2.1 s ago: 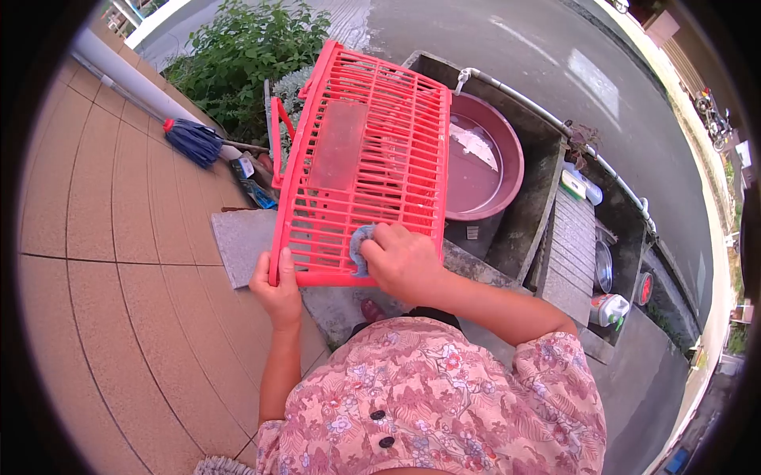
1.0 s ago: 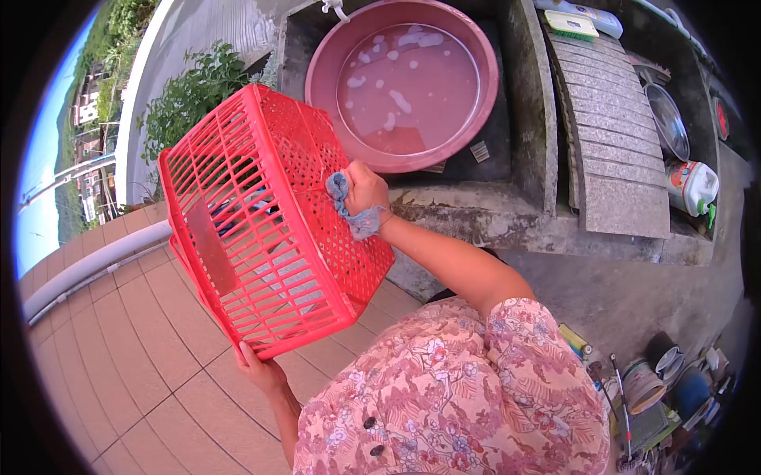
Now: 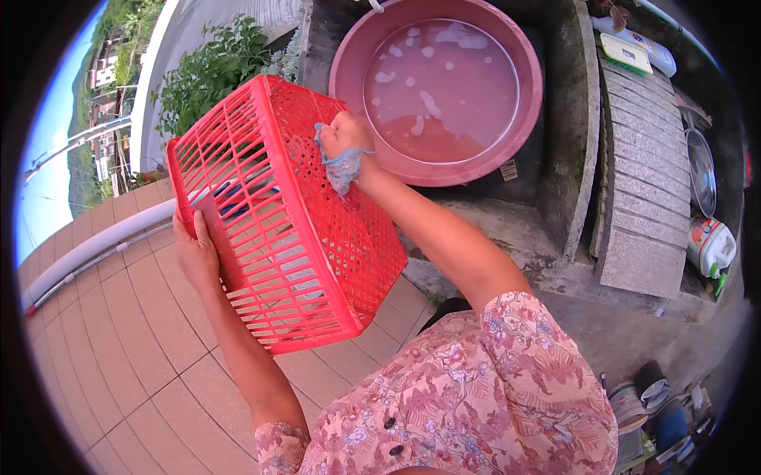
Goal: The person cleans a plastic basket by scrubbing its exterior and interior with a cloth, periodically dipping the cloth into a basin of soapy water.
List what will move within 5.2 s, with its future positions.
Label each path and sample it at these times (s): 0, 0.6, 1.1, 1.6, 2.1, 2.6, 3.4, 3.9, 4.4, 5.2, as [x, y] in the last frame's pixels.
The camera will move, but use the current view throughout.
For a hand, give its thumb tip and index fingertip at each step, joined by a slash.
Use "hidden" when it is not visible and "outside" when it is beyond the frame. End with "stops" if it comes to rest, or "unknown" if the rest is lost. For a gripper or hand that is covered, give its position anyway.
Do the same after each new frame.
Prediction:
red plastic basket: [285, 214] [285, 215] [283, 215] [282, 215] [280, 219] [279, 220] [272, 226] [271, 228] [273, 230] [264, 235]
blue-gray cloth: [338, 162] [300, 186] [325, 189] [326, 129] [313, 125] [312, 139] [262, 179] [287, 168] [312, 96] [291, 170]
left hand: [196, 211]/[179, 207] [195, 213]/[181, 209] [194, 215]/[178, 208] [197, 214]/[180, 208] [195, 218]/[182, 210] [194, 219]/[178, 210] [189, 220]/[175, 210] [189, 223]/[176, 212] [190, 228]/[176, 218] [193, 229]/[176, 215]
right hand: [321, 126]/[334, 131] [286, 136]/[301, 137] [319, 154]/[331, 158] [316, 89]/[327, 91] [310, 78]/[320, 84] [309, 81]/[319, 86] [275, 184]/[275, 177] [263, 113]/[269, 109] [291, 63]/[304, 61] [251, 122]/[259, 111]

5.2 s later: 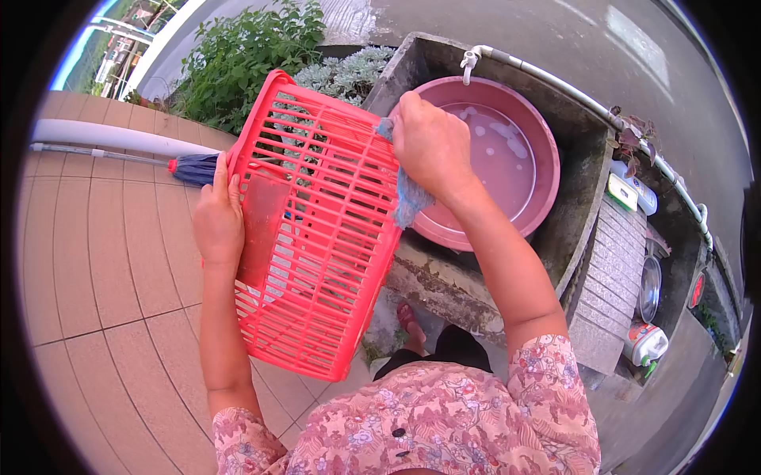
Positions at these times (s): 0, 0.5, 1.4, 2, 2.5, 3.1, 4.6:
red plastic basket: [312, 226] [310, 229] [305, 253] [298, 255] [299, 253] [300, 249] [244, 206]
blue-gray cloth: [404, 184] [348, 146] [340, 252] [270, 343] [279, 331] [458, 149] [294, 324]
left hand: [235, 179]/[222, 152] [233, 180]/[221, 156] [234, 178]/[223, 156] [233, 180]/[223, 159] [236, 176]/[230, 157] [235, 182]/[220, 162] [145, 231]/[150, 229]
right hand: [394, 123]/[406, 119] [323, 101]/[337, 91] [346, 246]/[361, 250] [292, 358]/[286, 352] [293, 347]/[285, 343] [440, 105]/[444, 120] [308, 338]/[302, 335]

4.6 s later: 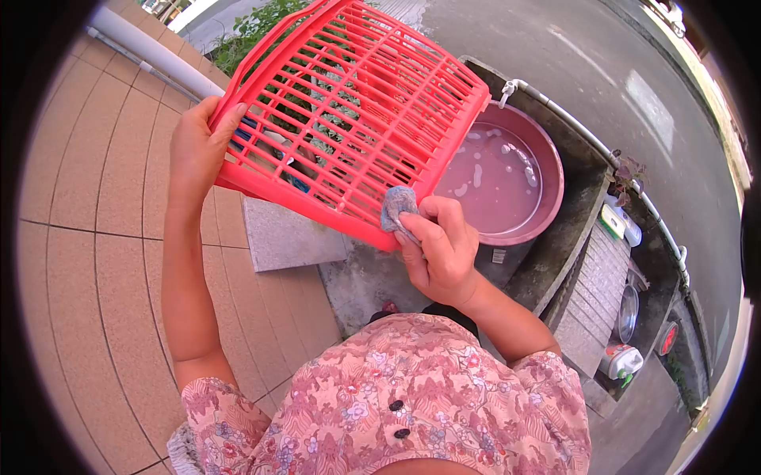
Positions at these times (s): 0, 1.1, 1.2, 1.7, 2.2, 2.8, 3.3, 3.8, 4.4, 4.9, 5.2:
red plastic basket: [351, 121] [352, 116] [350, 116] [359, 103] [354, 106] [367, 101] [372, 105] [372, 103] [354, 108] [358, 112] [368, 110]
blue-gray cloth: [398, 210] [417, 148] [394, 171] [322, 196] [385, 228] [286, 142] [468, 76] [396, 87] [408, 180] [462, 81] [466, 60]
left hand: [241, 104]/[237, 111] [272, 69]/[256, 83] [265, 70]/[248, 86] [278, 69]/[252, 85] [272, 62]/[250, 89] [274, 62]/[250, 93] [281, 62]/[253, 80] [276, 62]/[260, 78] [264, 72]/[255, 82] [303, 72]/[274, 30] [333, 64]/[323, 19]
right hand: [401, 230]/[409, 217] [416, 162]/[426, 150] [398, 186]/[408, 181] [353, 217]/[349, 206] [320, 167]/[321, 151] [309, 173]/[312, 161] [468, 37]/[471, 32] [408, 103]/[416, 96] [414, 121]/[424, 118] [467, 66]/[482, 67] [465, 59]/[479, 61]

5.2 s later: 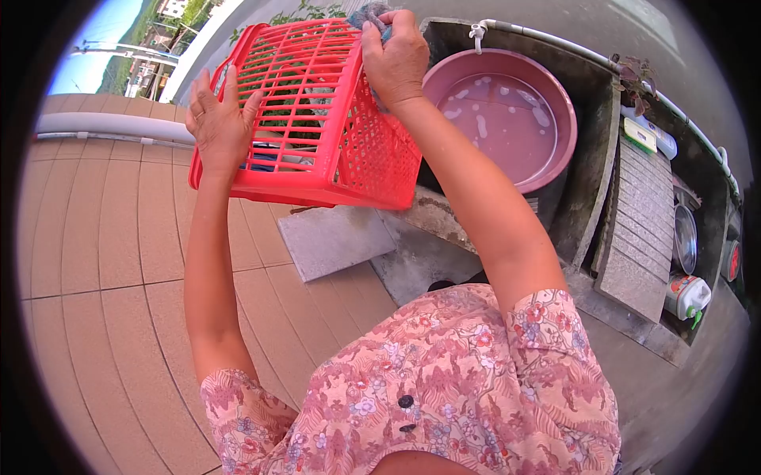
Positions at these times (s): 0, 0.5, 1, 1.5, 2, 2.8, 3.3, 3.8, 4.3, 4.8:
red plastic basket: [312, 116] [331, 111] [343, 115] [360, 117] [366, 116] [370, 113] [368, 113] [365, 104] [363, 96] [355, 94]
blue-gray cloth: [370, 26] [344, 161] [342, 159] [373, 149] [350, 130] [416, 172] [415, 140] [404, 158] [348, 88] [389, 59]
left hand: [260, 93]/[231, 63] [337, 102]/[336, 56] [343, 101]/[340, 55] [332, 97]/[334, 55] [332, 102]/[332, 58] stops
right hand: [368, 26]/[385, 20] [352, 168]/[361, 164] [348, 176]/[360, 169] [372, 163]/[382, 156] [360, 153]/[375, 149] [422, 152]/[426, 153] [421, 131]/[425, 133] [406, 144]/[411, 145] [353, 108]/[366, 99] [384, 37]/[394, 40]

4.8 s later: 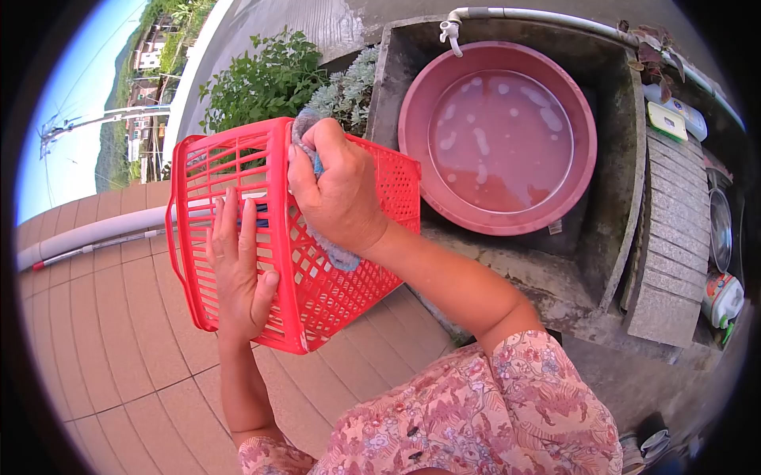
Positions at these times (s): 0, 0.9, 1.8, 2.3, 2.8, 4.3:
red plastic basket: [293, 230] [312, 218] hidden hidden hidden hidden
blue-gray cloth: [312, 178] [335, 180] [386, 170] [365, 160] [384, 210] [399, 212]
right hand: [296, 149]/[310, 146] [328, 157]/[341, 153] [391, 162]/[396, 158] [367, 169]/[373, 162] [376, 172]/[381, 172] [401, 220]/[403, 213]

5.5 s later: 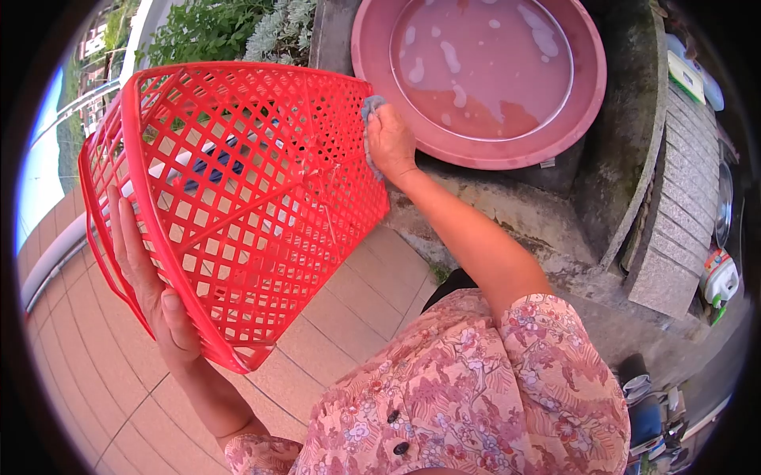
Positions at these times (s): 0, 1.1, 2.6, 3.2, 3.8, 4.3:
red plastic basket: [233, 204] [230, 221] [236, 232] [250, 229] [244, 233] [238, 236]
blue-gray cloth: [370, 128] [368, 203] [366, 247] [366, 260] [380, 261] [357, 236]
left hand: [169, 289]/[125, 196] [160, 272]/[124, 194] [156, 267]/[125, 194] [157, 272]/[123, 200] [152, 263]/[126, 193] [155, 261]/[118, 195]
right hand: [370, 118]/[377, 117] [375, 172]/[379, 173] [351, 222]/[362, 226] [358, 228]/[366, 227] [375, 228]/[374, 226] [360, 244]/[360, 241]

